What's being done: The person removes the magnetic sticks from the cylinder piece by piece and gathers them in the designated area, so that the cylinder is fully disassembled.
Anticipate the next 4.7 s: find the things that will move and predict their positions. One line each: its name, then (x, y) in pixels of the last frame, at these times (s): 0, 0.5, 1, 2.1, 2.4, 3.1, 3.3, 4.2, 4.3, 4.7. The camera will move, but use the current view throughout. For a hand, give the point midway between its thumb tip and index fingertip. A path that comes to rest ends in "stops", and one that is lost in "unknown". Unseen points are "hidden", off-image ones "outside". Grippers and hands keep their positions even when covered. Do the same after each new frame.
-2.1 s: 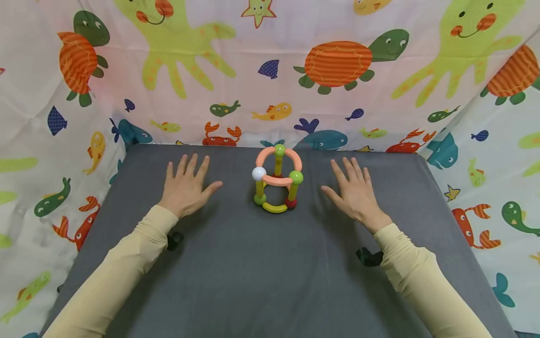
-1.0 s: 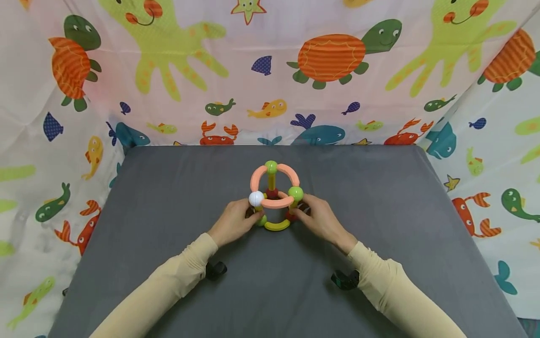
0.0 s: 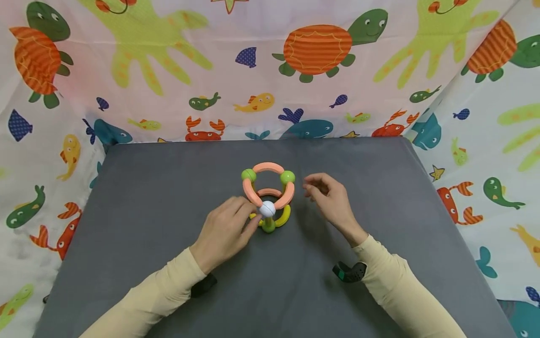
pink curved magnetic stick: (286, 197) (290, 193) hidden hidden (282, 205) (281, 211) (281, 212) (277, 214) stops
left hand: (264, 216) (295, 193) (292, 194) (290, 198) (267, 185) (252, 190) (252, 190) (261, 200) (270, 208) (273, 206)
right hand: (306, 183) (291, 176) (289, 175) (293, 200) (288, 204) (284, 217) (281, 218) (284, 209) (277, 211) (274, 212)

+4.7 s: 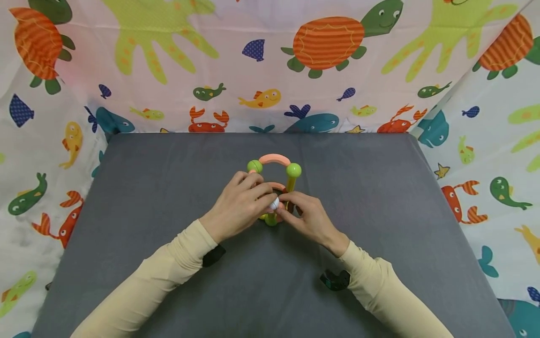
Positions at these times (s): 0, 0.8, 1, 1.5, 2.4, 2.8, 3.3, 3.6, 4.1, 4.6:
pink curved magnetic stick: (280, 208) (332, 210) (354, 200) (350, 195) (354, 198) stops
pink curved magnetic stick: hidden hidden hidden hidden (255, 185) (257, 189) (268, 189) (272, 190) stops
pink curved magnetic stick: (274, 158) (274, 158) (274, 158) (274, 158) (274, 159) (267, 159) (252, 158) stops
white magnetic ball: (273, 204) (274, 201) (274, 202) (275, 202) (271, 202) (276, 200) (288, 187) stops
yellow straight magnetic stick: hidden hidden hidden hidden (271, 215) (277, 207) (286, 197) hidden hidden hidden
yellow straight magnetic stick with green ball: hidden hidden hidden hidden (255, 175) (250, 179) (249, 192) stops
left hand: (278, 201) (277, 202) (277, 203) (277, 202) (254, 176) (256, 182) (243, 185) (273, 193) stops
right hand: (279, 207) (328, 195) (350, 189) (349, 190) (273, 218) (279, 213) (293, 194) (288, 187) (282, 189) (286, 187)

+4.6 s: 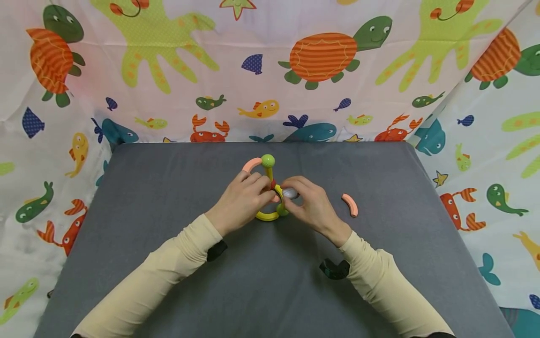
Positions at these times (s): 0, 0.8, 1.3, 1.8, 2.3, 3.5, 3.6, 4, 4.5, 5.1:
pink curved magnetic stick: (273, 198) (264, 198) (258, 197) (258, 197) (258, 197) (258, 197) (258, 197) (258, 197) (258, 197) (262, 204)
white magnetic ball: (289, 193) (289, 193) (288, 193) (286, 192) (286, 194) (292, 181) (291, 180) (250, 162) stops
left hand: (275, 198) (269, 199) (248, 169) (276, 214) (283, 208) (288, 207) (288, 207) (289, 207) (242, 210) (256, 211)
right hand: (284, 193) (284, 194) (282, 194) (284, 193) (284, 194) (298, 177) (300, 176) (293, 194) (284, 207) (285, 210)

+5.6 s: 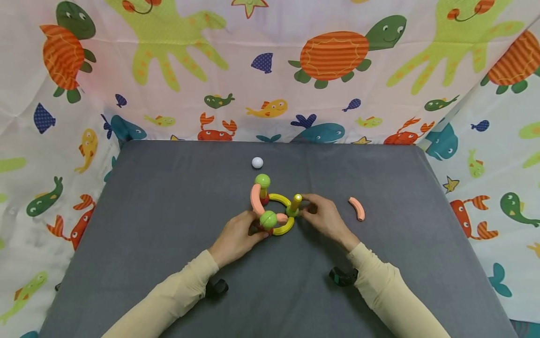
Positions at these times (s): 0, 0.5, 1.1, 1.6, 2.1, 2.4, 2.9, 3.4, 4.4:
pink curved magnetic stick: (281, 218) (281, 218) (283, 221) (341, 223) (342, 206) (346, 203) (352, 208) stops
left hand: (268, 225) (274, 218) (276, 221) (276, 221) (276, 221) (273, 217) (252, 193) (266, 199) (257, 197)
right hand: (301, 203) (285, 220) (283, 221) (333, 208) (345, 208) (347, 205) (280, 227) (267, 231) (300, 199)

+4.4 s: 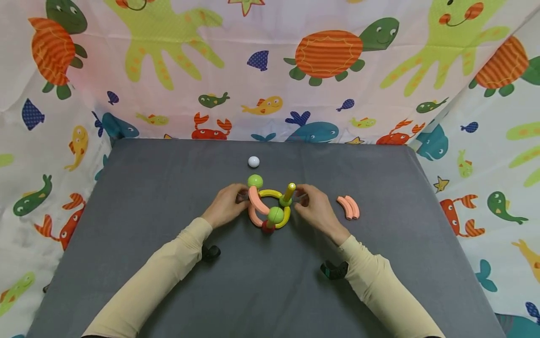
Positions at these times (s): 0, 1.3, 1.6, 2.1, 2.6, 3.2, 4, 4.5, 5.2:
pink curved magnetic stick: (256, 201) (257, 202) (257, 202) (257, 202) (257, 202) (266, 209) (281, 212) (274, 209) (272, 209)
yellow straight magnetic stick: (289, 192) (303, 182) (313, 184) (310, 191) (317, 191) stops
yellow straight magnetic stick with green ball: (273, 221) (274, 220) (274, 221) (274, 220) (274, 221) (287, 214) hidden hidden hidden
left hand: (252, 196) (271, 229) (271, 229) (271, 228) (252, 191) (255, 209) (283, 215) (277, 213) (272, 211)
right hand: (295, 198) (301, 188) (320, 185) (318, 188) (275, 224) (280, 221) (291, 200) (285, 205) (285, 203)

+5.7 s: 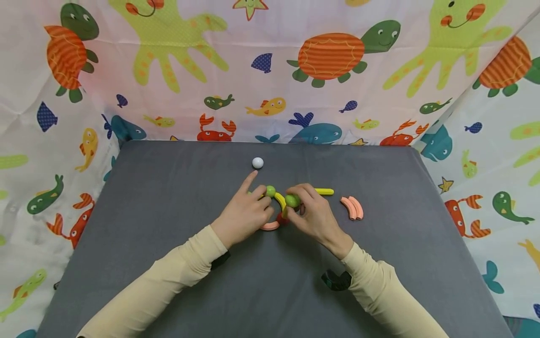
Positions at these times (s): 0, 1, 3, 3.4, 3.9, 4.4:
pink curved magnetic stick: hidden hidden (245, 214) (235, 206) (227, 198) (223, 194)
left hand: (265, 207) (273, 206) (249, 204) (238, 196) (224, 214) (229, 206)

